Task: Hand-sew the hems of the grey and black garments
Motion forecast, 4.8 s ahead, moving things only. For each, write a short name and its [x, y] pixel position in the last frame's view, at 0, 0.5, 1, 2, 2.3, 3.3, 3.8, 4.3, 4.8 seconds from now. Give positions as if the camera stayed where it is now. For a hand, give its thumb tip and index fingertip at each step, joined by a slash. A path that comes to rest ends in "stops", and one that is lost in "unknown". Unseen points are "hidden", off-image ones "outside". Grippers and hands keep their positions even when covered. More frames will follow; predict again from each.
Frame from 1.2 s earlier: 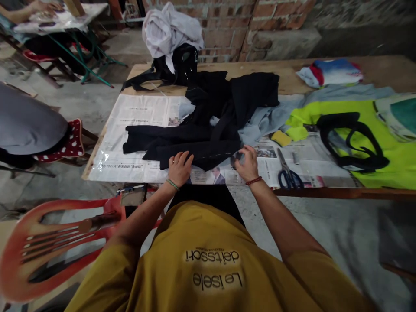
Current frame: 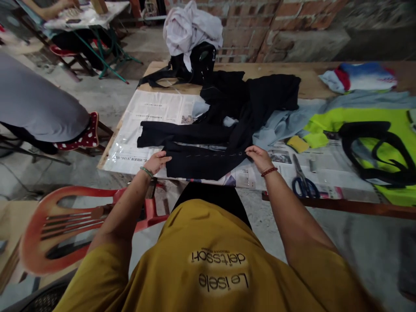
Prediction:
blue-handled scissors: [302, 180] [302, 180] [301, 177] [292, 196] [284, 194] [278, 195] [279, 195] [260, 194] [255, 194]
left hand: [173, 159]/[166, 157] [168, 160]/[168, 153] [221, 157]/[224, 156] [234, 153]/[236, 153] [234, 152]/[235, 154] [233, 153]/[233, 155] [229, 155]/[231, 157] [230, 155]/[233, 154] [234, 155]/[235, 154]
right hand: [246, 153]/[245, 152] [254, 155]/[255, 151] [299, 184]/[302, 180] [282, 199]/[290, 194] [276, 198]/[283, 194] [271, 199]/[277, 195] [271, 199]/[278, 195] [251, 197]/[253, 191] [250, 198]/[246, 193]

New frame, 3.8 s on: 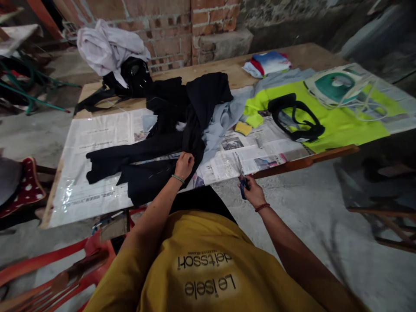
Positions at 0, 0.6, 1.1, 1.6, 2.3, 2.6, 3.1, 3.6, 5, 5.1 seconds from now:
blue-handled scissors: [242, 178] [224, 185] [219, 188] [218, 192] [216, 189] [213, 189] [225, 188] [221, 190] [239, 156] [234, 159]
right hand: [238, 184]/[243, 178] [218, 191]/[220, 183] [217, 192]/[215, 188] [215, 198]/[214, 193] [217, 195]/[211, 191] [215, 191]/[208, 191] [229, 192]/[220, 190] [223, 194]/[216, 193] [235, 160]/[237, 156] [223, 160]/[223, 157]

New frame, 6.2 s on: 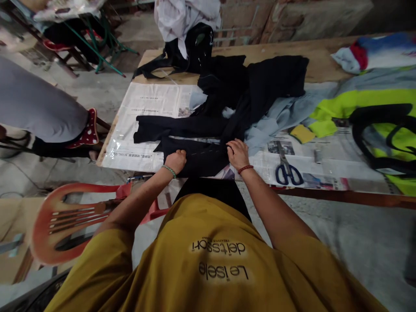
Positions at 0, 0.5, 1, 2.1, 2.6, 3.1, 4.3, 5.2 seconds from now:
left hand: [184, 157]/[183, 156] [186, 154]/[187, 156] [191, 147]/[187, 149] [184, 154]/[187, 155] [178, 157]/[180, 158] [164, 158]/[168, 159] [205, 154]/[207, 151] [208, 152]/[210, 151]

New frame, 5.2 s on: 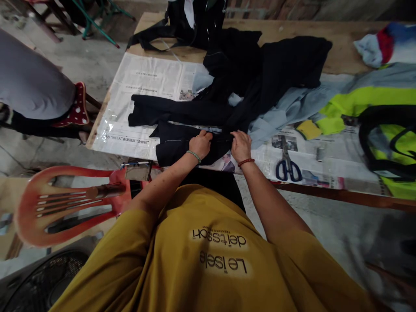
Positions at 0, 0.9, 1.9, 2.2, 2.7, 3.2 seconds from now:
left hand: [209, 142]/[211, 140] [207, 145]/[209, 147] [215, 149]/[214, 147] [216, 146]/[215, 148] [202, 153]/[198, 154] [178, 166]/[180, 168]

